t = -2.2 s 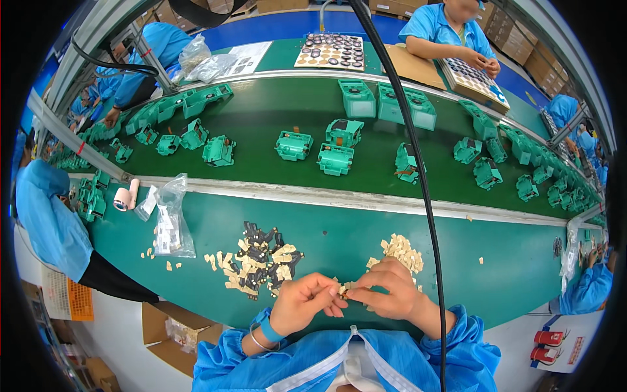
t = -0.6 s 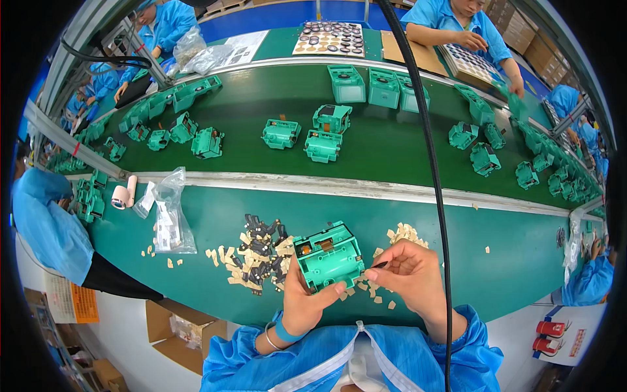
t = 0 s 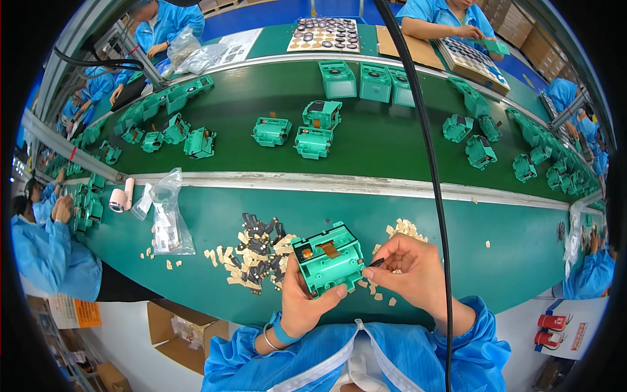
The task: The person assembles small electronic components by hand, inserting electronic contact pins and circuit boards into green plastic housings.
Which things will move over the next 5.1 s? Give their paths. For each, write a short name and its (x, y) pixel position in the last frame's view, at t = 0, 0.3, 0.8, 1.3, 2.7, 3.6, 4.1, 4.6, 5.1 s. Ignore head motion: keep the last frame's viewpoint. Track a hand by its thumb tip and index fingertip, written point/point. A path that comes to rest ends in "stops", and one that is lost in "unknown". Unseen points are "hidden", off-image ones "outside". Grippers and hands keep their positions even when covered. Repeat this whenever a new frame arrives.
green plastic housing: (329, 260) (332, 260) (332, 265) (334, 263) (348, 264) (417, 145) stops
small black adhesive strip: (376, 263) (380, 263) (367, 283) (365, 288) (373, 285) hidden hidden hidden hidden
small black adhesive strip: hidden hidden hidden hidden hidden (335, 251) (342, 259) (345, 263) (386, 281)
left hand: (344, 288)/(320, 249) (346, 287)/(322, 249) (330, 295)/(339, 262) (325, 296)/(341, 263) (348, 292)/(363, 257) outside (341, 273)/(330, 260) (345, 268)/(344, 263) (372, 281)/(382, 267)
right hand: (366, 271)/(377, 262) (369, 270)/(379, 261) (373, 283)/(371, 274) (375, 285)/(378, 275) (385, 270)/(379, 274) (346, 254)/(344, 249) (354, 258)/(355, 252) (361, 271)/(353, 261) (396, 277)/(397, 297)

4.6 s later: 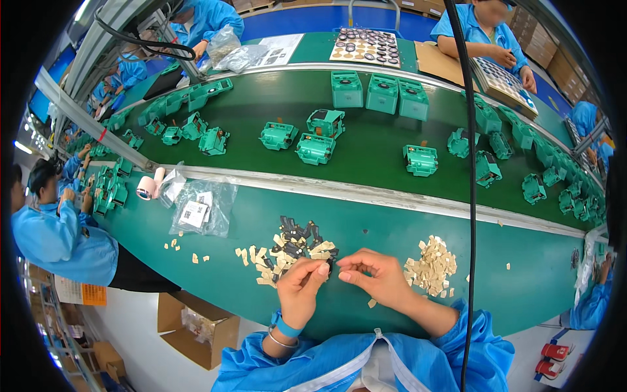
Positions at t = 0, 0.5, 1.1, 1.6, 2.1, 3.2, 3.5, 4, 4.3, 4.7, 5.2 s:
green plastic housing: (326, 122) (326, 122) (326, 122) (326, 122) (326, 122) (326, 122) (326, 122) (326, 122) (312, 120) (380, 248) (399, 284)
small black adhesive strip: (329, 266) (362, 288) (377, 290) (389, 291) (402, 288) (395, 286) (398, 289) (341, 142) (310, 82) (360, 157) (454, 294)
left hand: (328, 270)/(328, 265) (350, 286)/(359, 273) (365, 289)/(372, 279) (380, 294)/(383, 287) (389, 291)/(394, 283) (384, 284)/(395, 283) (388, 285)/(397, 285) (381, 281)/(384, 278) (394, 286)/(398, 266) (370, 276)/(346, 235) (406, 315)/(389, 261)
right hand: (343, 275)/(338, 265) (372, 285)/(371, 305) (382, 296)/(379, 295) (394, 293)/(395, 286) (408, 295)/(419, 287) (411, 285)/(404, 281) (413, 288)/(407, 285) (407, 226)/(410, 201) (316, 124)/(321, 78) (391, 229)/(373, 162) (453, 300)/(460, 286)

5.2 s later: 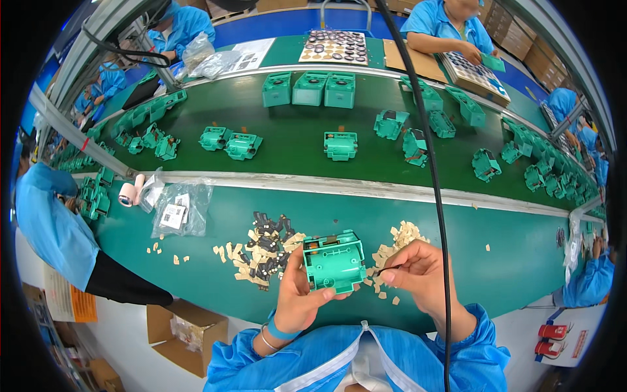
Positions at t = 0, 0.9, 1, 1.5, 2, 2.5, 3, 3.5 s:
green plastic housing: (334, 263) (332, 265) (331, 265) (328, 269) (322, 269) (322, 269) (315, 272) (334, 266)
small black adhesive strip: (386, 269) (381, 268) (382, 268) (369, 277) (353, 288) (354, 288) (338, 292) (355, 287)
left hand: (336, 290)/(322, 240) (338, 297)/(307, 238) (339, 299)/(307, 239) (328, 299)/(310, 241) (313, 296)/(332, 252) (314, 293)/(334, 246) (319, 304)/(322, 235) (339, 293)/(332, 238)
right hand: (386, 276)/(392, 262) (373, 279)/(381, 266) (372, 277)/(381, 265) (370, 287)/(371, 268) (361, 285)/(366, 276) (364, 285)/(368, 278) (376, 276)/(378, 239) (363, 280)/(364, 272)

